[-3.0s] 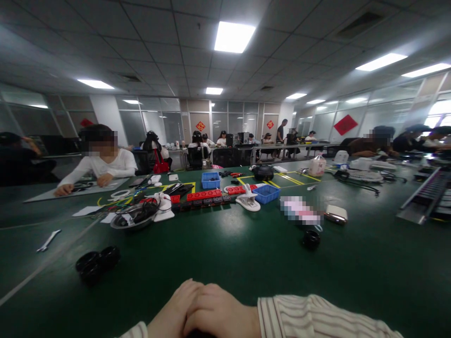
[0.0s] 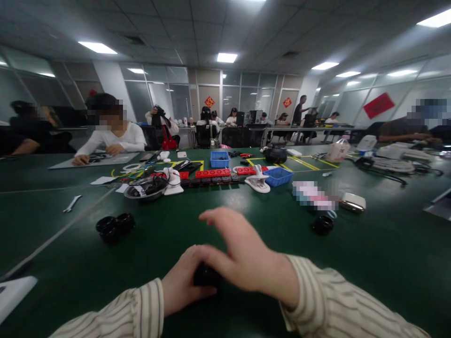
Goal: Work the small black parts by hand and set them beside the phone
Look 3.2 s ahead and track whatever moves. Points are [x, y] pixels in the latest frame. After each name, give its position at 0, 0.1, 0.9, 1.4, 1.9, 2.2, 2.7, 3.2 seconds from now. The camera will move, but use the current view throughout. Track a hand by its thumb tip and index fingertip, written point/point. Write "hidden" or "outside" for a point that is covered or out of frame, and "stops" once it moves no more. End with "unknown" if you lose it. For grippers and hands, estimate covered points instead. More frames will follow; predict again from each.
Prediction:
black plastic ring nut: [206, 271] [206, 265] [212, 258] [212, 261] [211, 264] [200, 271] [215, 266] [214, 269]
black plastic threaded fitting: [205, 280] [205, 272] hidden hidden [210, 270] [210, 272] [212, 276] [208, 275]
right hand: [203, 249]/[205, 223] [194, 277]/[202, 246] [206, 260]/[210, 251] [198, 277]/[199, 269] [202, 283]/[209, 258] [211, 285]/[202, 282] [206, 286]/[206, 255] [206, 284]/[208, 264]

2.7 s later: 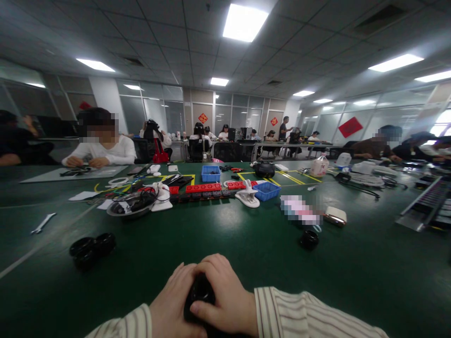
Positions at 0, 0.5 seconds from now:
left hand: outside/[207, 272] [201, 313]/[201, 288]
right hand: [190, 313]/[192, 278] [191, 312]/[194, 288]

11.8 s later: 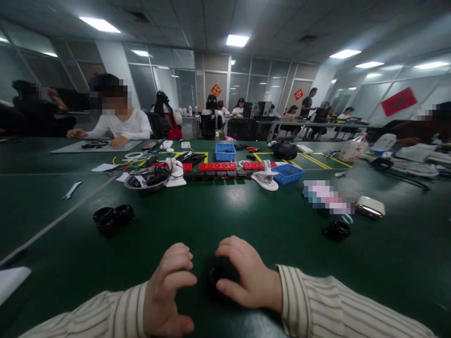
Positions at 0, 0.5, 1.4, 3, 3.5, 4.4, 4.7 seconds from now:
black plastic ring nut: [223, 271] [210, 271] [214, 233] [218, 236] [219, 236] [216, 243] [218, 250]
black plastic threaded fitting: [218, 279] [207, 276] [212, 238] [213, 243] [213, 243] [209, 243] [207, 244]
right hand: [223, 286]/[219, 258] [201, 289]/[212, 261] [205, 247]/[215, 229] unknown

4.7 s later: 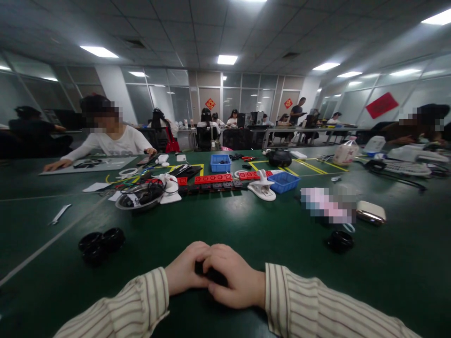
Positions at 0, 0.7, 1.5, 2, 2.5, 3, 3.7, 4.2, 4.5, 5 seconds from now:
black plastic ring nut: [216, 274] [215, 276] [230, 236] [245, 239] [244, 239] [244, 239] [244, 239] [244, 239] [244, 239] [327, 240]
black plastic threaded fitting: [202, 269] [205, 276] [211, 266] [214, 261] [249, 296] [382, 257] [362, 240] [369, 254] stops
left hand: [215, 285]/[214, 267] [211, 286]/[215, 271] [218, 280]/[218, 264] [211, 295]/[212, 240] [210, 298]/[212, 244] unknown
right hand: [210, 288]/[207, 278] [218, 290]/[203, 281] [225, 243]/[228, 230] [238, 247]/[238, 238] [251, 309]/[234, 298] [367, 252]/[372, 244] [354, 243]/[364, 235] [351, 250]/[353, 240] [236, 272]/[237, 240] [301, 292]/[280, 281]

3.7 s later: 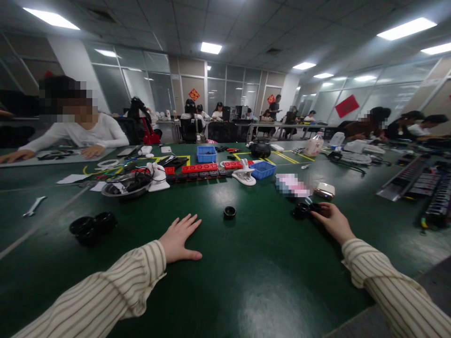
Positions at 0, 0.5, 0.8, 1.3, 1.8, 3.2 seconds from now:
black plastic ring nut: [229, 213] [229, 213] [229, 213] [290, 208] [357, 202] hidden
right hand: [310, 211]/[318, 205] [304, 211]/[307, 205] [221, 236]/[222, 213] [270, 244]/[255, 240] [360, 194]/[356, 198] [288, 199]/[294, 197]

